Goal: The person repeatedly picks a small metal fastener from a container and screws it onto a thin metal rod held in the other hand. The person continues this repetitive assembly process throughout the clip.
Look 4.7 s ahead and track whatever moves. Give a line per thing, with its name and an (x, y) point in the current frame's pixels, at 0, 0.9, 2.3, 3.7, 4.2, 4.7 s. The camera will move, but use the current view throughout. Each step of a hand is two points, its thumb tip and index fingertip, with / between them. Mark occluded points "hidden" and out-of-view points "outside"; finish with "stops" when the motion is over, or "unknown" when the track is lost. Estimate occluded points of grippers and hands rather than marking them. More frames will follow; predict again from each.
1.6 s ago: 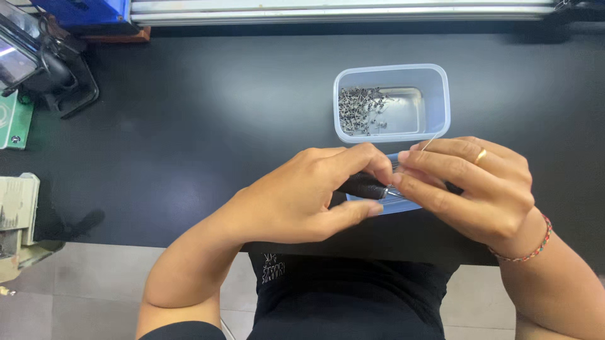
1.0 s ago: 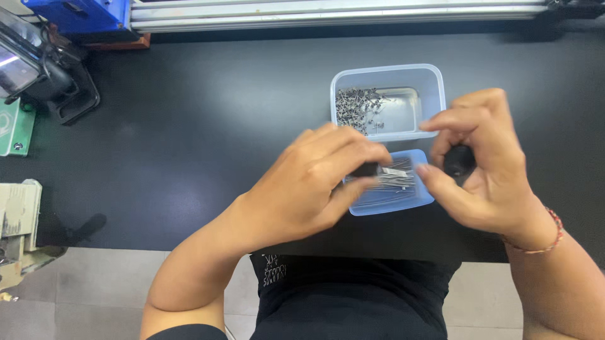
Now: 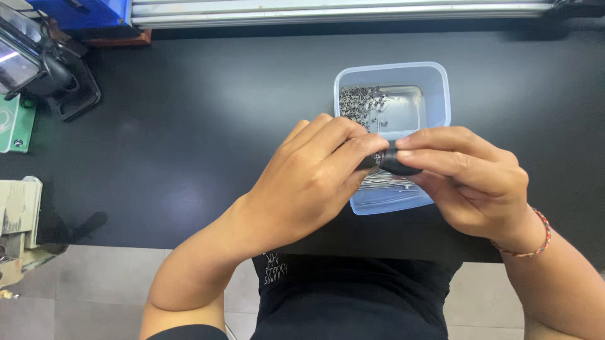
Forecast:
black-handled tool with metal rod: (367, 161) (368, 158) (356, 151) (367, 188) (371, 179) (365, 153)
black oval winding knob: (404, 159) (406, 157) (408, 158) (458, 186) (433, 167) (413, 152)
left hand: (356, 161)/(378, 146) (364, 149)/(382, 114) (354, 150)/(389, 140) (383, 214)/(387, 183) (385, 197)/(399, 178) (364, 152)/(371, 143)
right hand: (417, 168)/(406, 159) (399, 170)/(412, 139) (409, 168)/(414, 139) (410, 178)/(405, 183) (406, 168)/(400, 170) (422, 169)/(434, 125)

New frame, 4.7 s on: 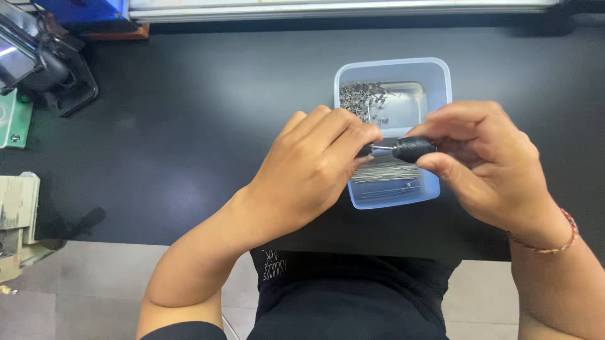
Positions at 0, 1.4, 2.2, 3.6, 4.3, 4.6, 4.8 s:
black-handled tool with metal rod: (365, 149) (361, 153) (371, 157) (342, 124) (375, 181) (370, 155) (368, 150)
black oval winding knob: (414, 148) (417, 160) (410, 155) hidden hidden (437, 163) (418, 148)
thin metal wire: hidden (387, 184) (385, 155) hidden hidden hidden hidden
thin metal wire: hidden hidden hidden hidden (414, 149) (405, 150) (398, 150)
left hand: (364, 148)/(372, 139) (352, 149)/(401, 143) (370, 149)/(391, 107) (354, 139)/(364, 94) (385, 198)/(403, 180) (363, 160)/(380, 144) (356, 143)/(376, 138)
right hand: (423, 165)/(436, 121) (432, 127)/(432, 196) (409, 166)/(412, 142) (401, 163)/(407, 166) (412, 165)/(402, 168) (435, 175)/(432, 168) (426, 165)/(433, 124)

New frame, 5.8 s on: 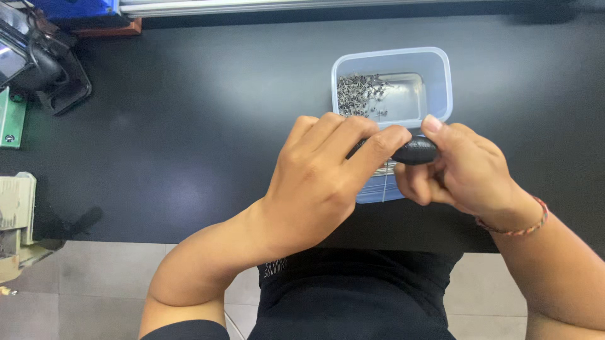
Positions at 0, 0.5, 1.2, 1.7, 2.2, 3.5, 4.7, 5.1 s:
black-handled tool with metal rod: (359, 147) (359, 145) (351, 142) (353, 143) (345, 150) (374, 154) (362, 205) (374, 167)
black oval winding knob: (415, 149) (417, 150) (408, 148) (406, 150) (422, 151) (446, 159) hidden hidden
thin metal wire: (386, 181) (388, 177) hidden hidden (372, 148) (393, 154) hidden hidden
left hand: (369, 145)/(402, 134) (353, 141)/(401, 137) (359, 144)/(388, 133) (348, 141)/(387, 135) (365, 169)/(377, 78) (380, 161)/(400, 118) (380, 230)/(382, 199) (397, 189)/(401, 164)
right hand: (431, 120)/(429, 201) (433, 115)/(429, 192) (411, 182)/(427, 128) (416, 150)/(419, 119) (405, 168)/(422, 141) (398, 162)/(408, 157) (415, 182)/(413, 194) (429, 145)/(418, 154)

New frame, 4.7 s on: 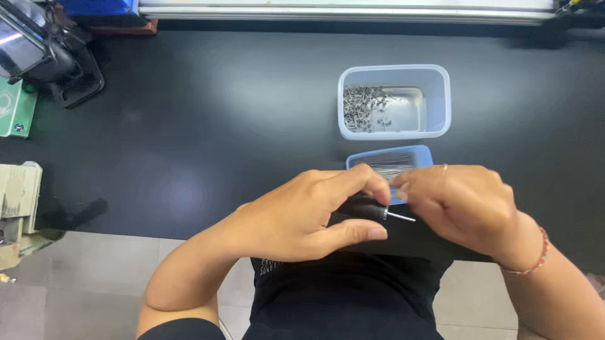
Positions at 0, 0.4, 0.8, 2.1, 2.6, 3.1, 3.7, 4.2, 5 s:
black-handled tool with metal rod: (363, 208) (376, 174) (381, 166) (385, 151) (394, 157) (394, 159) (392, 157) (399, 158) (348, 126)
black oval winding knob: hidden hidden (470, 155) (421, 151) (426, 158) (424, 159) (421, 158) (425, 159) hidden
thin metal wire: hidden (407, 163) hidden (399, 150) (402, 157) (400, 158) (401, 156) (405, 157) hidden
left hand: (380, 232)/(382, 204) (396, 194)/(400, 172) (386, 176)/(396, 158) (389, 158)/(391, 136) (393, 150)/(410, 121) (389, 152)/(410, 131) (397, 150)/(418, 110) (387, 143)/(423, 114) (339, 133)/(355, 118)
right hand: (412, 189)/(410, 200) (427, 156)/(416, 163) (431, 152)/(442, 126) (419, 165)/(414, 137) (420, 173)/(433, 144) (416, 173)/(430, 144) (438, 147)/(422, 179) (410, 173)/(422, 144) (406, 177)/(408, 190)

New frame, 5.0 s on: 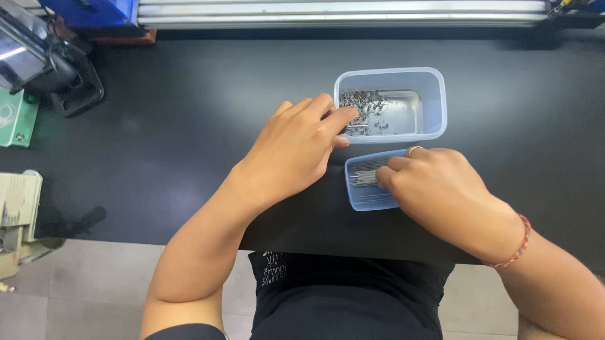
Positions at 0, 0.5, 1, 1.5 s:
black-handled tool with metal rod: (344, 128) (351, 143) (370, 187) (378, 178)
thin metal wire: hidden (376, 181) (401, 169) (404, 150)
left hand: (335, 136)/(350, 120) (334, 148)/(376, 121) (384, 216)/(391, 184) (390, 195)/(401, 175)
right hand: (403, 179)/(406, 192) (389, 184)/(394, 189) (404, 172)/(401, 178) (406, 155)/(419, 127)

